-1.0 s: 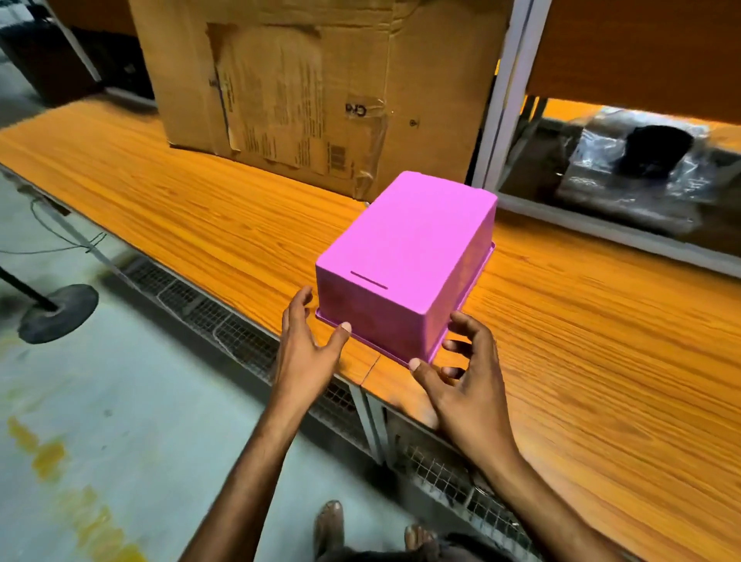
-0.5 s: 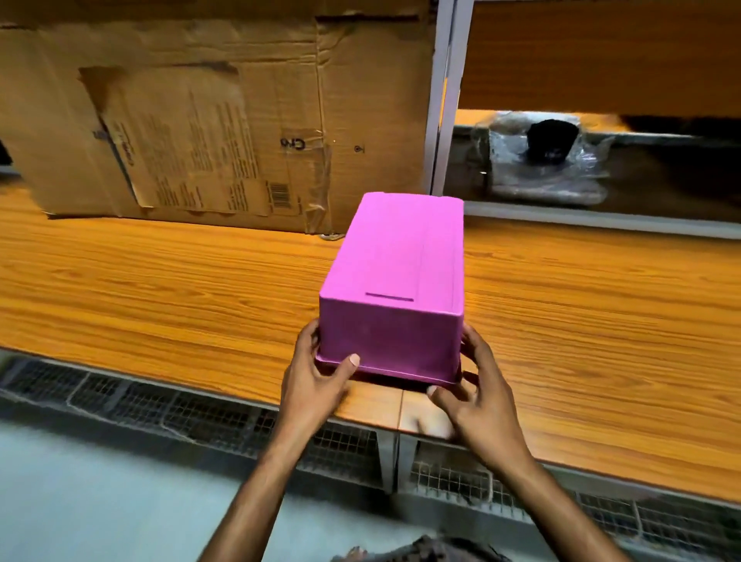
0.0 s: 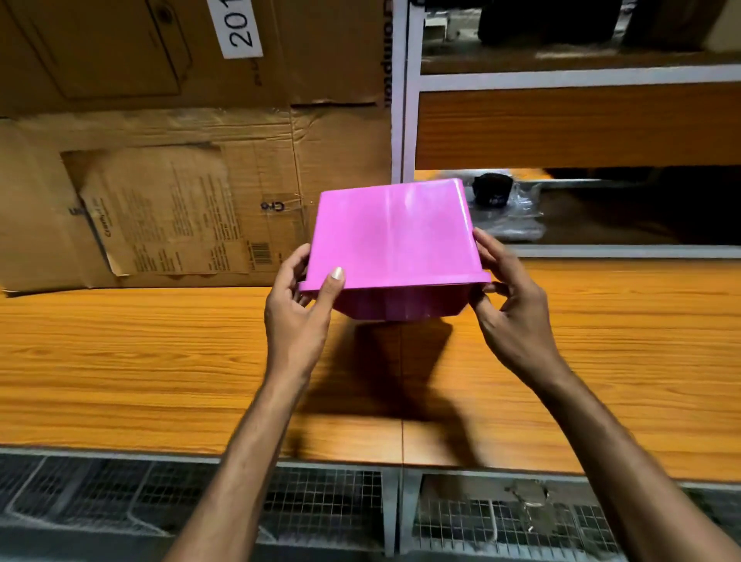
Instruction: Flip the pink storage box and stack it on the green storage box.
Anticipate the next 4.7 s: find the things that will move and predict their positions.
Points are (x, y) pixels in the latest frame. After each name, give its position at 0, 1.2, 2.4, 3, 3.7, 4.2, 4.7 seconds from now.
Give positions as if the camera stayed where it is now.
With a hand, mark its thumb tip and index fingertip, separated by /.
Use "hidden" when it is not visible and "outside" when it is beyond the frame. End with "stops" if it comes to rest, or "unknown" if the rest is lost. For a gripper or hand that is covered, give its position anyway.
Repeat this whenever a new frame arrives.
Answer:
pink plastic storage box: (394, 248) (394, 278) (497, 342) outside hidden hidden hidden
left hand: (342, 273)/(314, 249) (316, 255)/(306, 243) (412, 278)/(417, 286) outside outside outside unknown
right hand: (471, 289)/(479, 229) (470, 302)/(478, 253) (587, 292)/(578, 290) outside unknown

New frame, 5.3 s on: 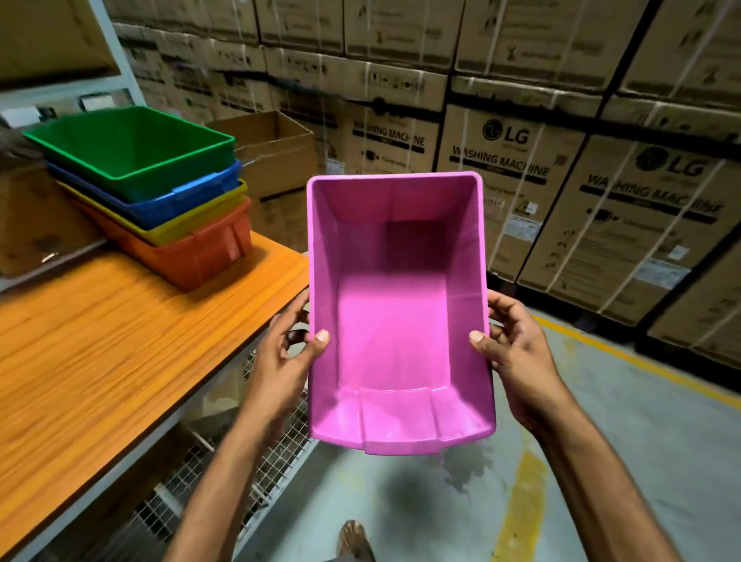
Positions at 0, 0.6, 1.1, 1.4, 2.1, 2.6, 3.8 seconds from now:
pink plastic storage box: (399, 313) (363, 222) (369, 189) (355, 127) outside (106, 57) (147, 125)
left hand: (331, 325)/(307, 285) (304, 223)/(295, 202) (319, 193)/(302, 180) (311, 139)/(293, 115) (87, 21)/outside (27, 58)/(3, 35) (85, 130)/(76, 138)
right hand: (468, 336)/(473, 294) (414, 217)/(407, 190) (407, 175)/(394, 159) (391, 116)/(377, 93) (219, 16)/outside (168, 48)/(146, 28) (194, 110)/(189, 108)

